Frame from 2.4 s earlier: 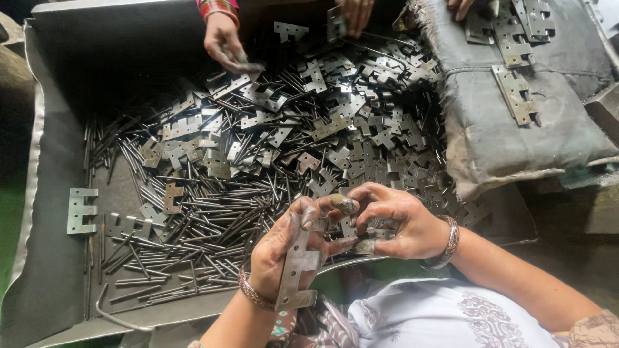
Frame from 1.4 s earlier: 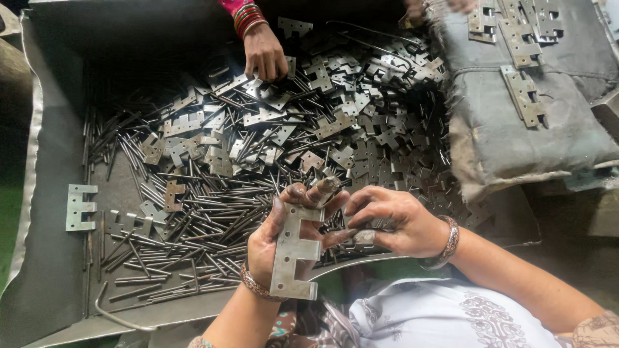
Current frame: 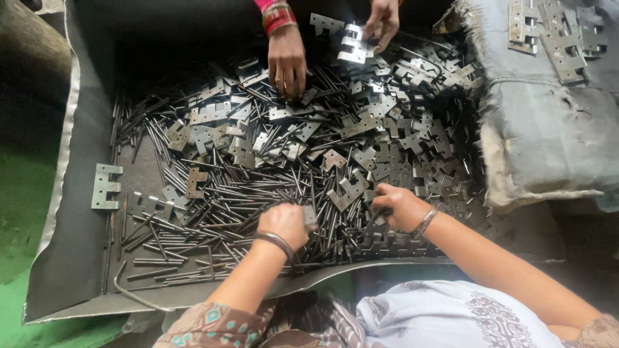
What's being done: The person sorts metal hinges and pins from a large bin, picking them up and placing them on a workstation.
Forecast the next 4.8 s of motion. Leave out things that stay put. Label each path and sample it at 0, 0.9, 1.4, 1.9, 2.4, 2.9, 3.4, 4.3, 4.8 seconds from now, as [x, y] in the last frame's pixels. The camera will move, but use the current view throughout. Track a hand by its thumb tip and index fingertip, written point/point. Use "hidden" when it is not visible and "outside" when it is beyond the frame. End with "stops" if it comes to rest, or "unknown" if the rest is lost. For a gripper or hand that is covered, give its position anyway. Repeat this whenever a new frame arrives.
notched steel hinge: [309, 217] [348, 206] outside [583, 121] stops
brownish steel hinge: hidden hidden hidden hidden [271, 150] [324, 190] [337, 198] [552, 106] [551, 119]
left hand: [307, 223]/[296, 218] [323, 169]/[348, 175] [332, 211]/[345, 200] [337, 204]/[350, 190] [283, 177]/[270, 157] [309, 201]/[307, 188] [344, 199]/[347, 183] [243, 177]/[250, 162] [284, 197]/[289, 178]
right hand: [386, 216]/[374, 210] [361, 209]/[346, 177] outside [412, 197]/[410, 191] [413, 180]/[409, 175] [399, 209]/[395, 188] [383, 184]/[379, 156] [529, 142]/[545, 103] [376, 164]/[366, 144]

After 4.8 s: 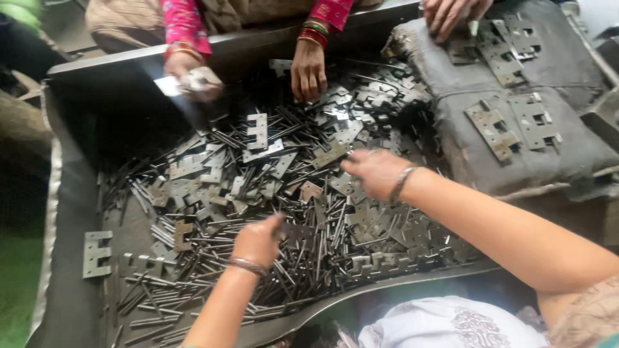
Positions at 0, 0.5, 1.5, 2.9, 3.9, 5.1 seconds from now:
notched steel hinge: [295, 233] [241, 212] [278, 215] [517, 104] [563, 103] [563, 103]
notched steel hinge: hidden hidden hidden [255, 208] [222, 226] [301, 226]
left hand: [275, 227]/[277, 208] [249, 236]/[237, 207] [275, 195]/[282, 190] [254, 210]/[235, 210] [180, 201]/[207, 184] [286, 208]/[306, 198]
right hand: [357, 182]/[345, 164] [309, 185]/[308, 162] [354, 189]/[343, 172] [515, 125]/[522, 91] [363, 214]/[349, 205] [352, 209]/[340, 189]

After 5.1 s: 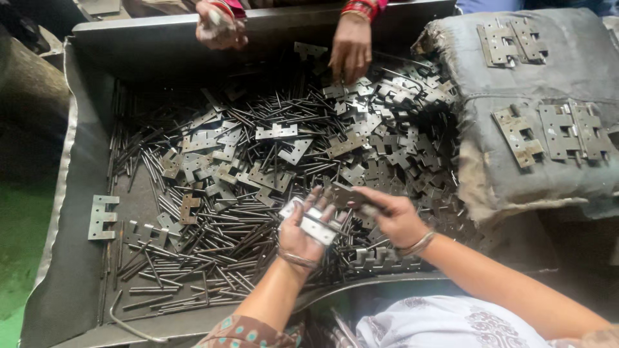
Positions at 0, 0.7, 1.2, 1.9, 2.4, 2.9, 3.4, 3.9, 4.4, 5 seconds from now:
notched steel hinge: [311, 222] [521, 105] [549, 137] stops
notched steel hinge: hidden hidden hidden [240, 191] [306, 219] [304, 221] [360, 195] [389, 177] outside [585, 131]
notched steel hinge: hidden hidden hidden hidden hidden hidden hidden [277, 193] [280, 206] [285, 225]
left hand: [296, 203]/[317, 195] [292, 234]/[273, 210] [285, 243]/[278, 203] [249, 216]/[236, 199] [305, 211]/[315, 203] [312, 208]/[320, 201] [342, 209]/[333, 189] [300, 210]/[287, 198] [292, 239]/[291, 225] [271, 240]/[264, 216]
right hand: [363, 211]/[354, 189] [528, 140]/[530, 99] [396, 164]/[387, 148] [359, 195]/[349, 195] [335, 207]/[334, 192] [355, 192]/[348, 171] [376, 200]/[366, 177] [406, 187]/[395, 170] [613, 129]/outside [399, 179]/[386, 167]

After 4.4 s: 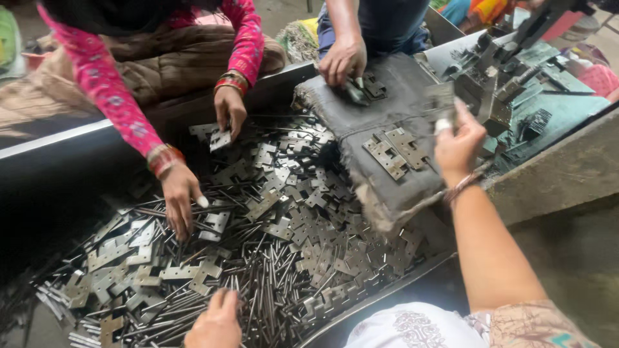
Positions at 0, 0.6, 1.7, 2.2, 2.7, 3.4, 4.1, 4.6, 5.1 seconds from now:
notched steel hinge: [440, 106] [426, 133] [426, 133] [426, 133] [426, 133] [426, 133] hidden hidden hidden
notched steel hinge: [215, 278] [222, 296] [225, 277] [238, 278] [297, 238] [401, 124] hidden hidden hidden
notched steel hinge: hidden hidden hidden hidden hidden [174, 268] [263, 290] [228, 290] [248, 275]
left hand: [236, 307]/[233, 292] [209, 319]/[199, 296] [233, 269]/[233, 270] [203, 262]/[234, 246] [226, 255]/[220, 245] [173, 273]/[164, 249] [257, 301]/[248, 290] [233, 275]/[236, 268] [217, 266]/[252, 253]
right hand: [445, 126]/[455, 100] [315, 212]/[301, 206] [310, 201]/[302, 198] [250, 279]/[223, 250] [314, 244]/[296, 229] [394, 150]/[383, 122] [332, 253]/[318, 258] [303, 236]/[291, 221] [288, 287]/[246, 296]

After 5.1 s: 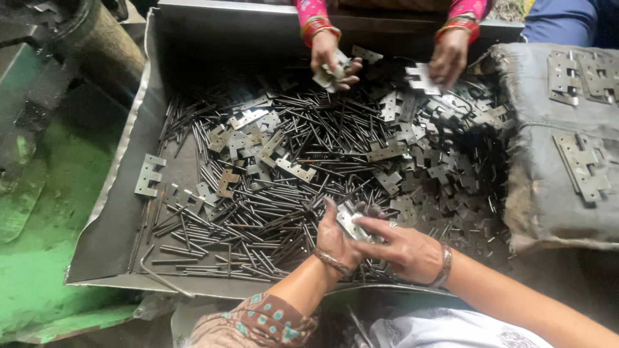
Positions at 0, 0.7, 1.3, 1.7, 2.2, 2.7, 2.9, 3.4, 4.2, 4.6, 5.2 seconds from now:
notched steel hinge: [353, 222] [564, 141] [611, 168] stops
notched steel hinge: hidden [303, 170] [381, 217] [313, 168] [342, 210] [372, 220] [365, 204] [433, 209] outside outside outside
notched steel hinge: hidden hidden hidden hidden hidden hidden hidden hidden [351, 227] [337, 194] [351, 207]
left hand: [328, 199]/[366, 206] [294, 179]/[300, 170] [350, 198]/[363, 210] [322, 187]/[328, 153] [328, 220]/[330, 208] [364, 198]/[383, 202] [367, 195]/[382, 202] [269, 164]/[237, 165] [360, 238]/[357, 219] [332, 174]/[339, 174] [339, 212]/[345, 203]
right hand: [388, 255]/[350, 240] [573, 168]/[586, 139] [436, 238]/[435, 218] [440, 251]/[430, 238] [458, 201]/[454, 191] [382, 227]/[375, 187] [394, 231]/[376, 198] [439, 217]/[429, 191] outside [500, 196]/[492, 181] [422, 242]/[414, 229]

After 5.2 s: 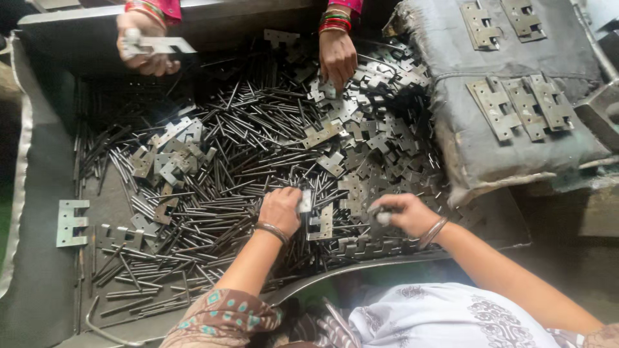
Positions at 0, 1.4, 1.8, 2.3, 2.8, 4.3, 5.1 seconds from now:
notched steel hinge: hidden [325, 199] [289, 190] [317, 208] [258, 189] [388, 171] [469, 125]
shiny steel hinge leaf: [121, 237] [121, 237] [121, 237] [121, 237] [121, 237] [140, 223] [297, 224]
left hand: [294, 209]/[298, 199] [332, 203]/[332, 199] [279, 160]/[295, 160] [319, 218]/[306, 216] [275, 191]/[267, 185] [164, 221]/[144, 224] [290, 228]/[280, 208]
right hand: [380, 219]/[370, 208] [519, 125]/[517, 112] [408, 224]/[398, 204] [407, 234]/[395, 232] [393, 216]/[384, 202] [408, 180]/[397, 163] [478, 129]/[477, 114]

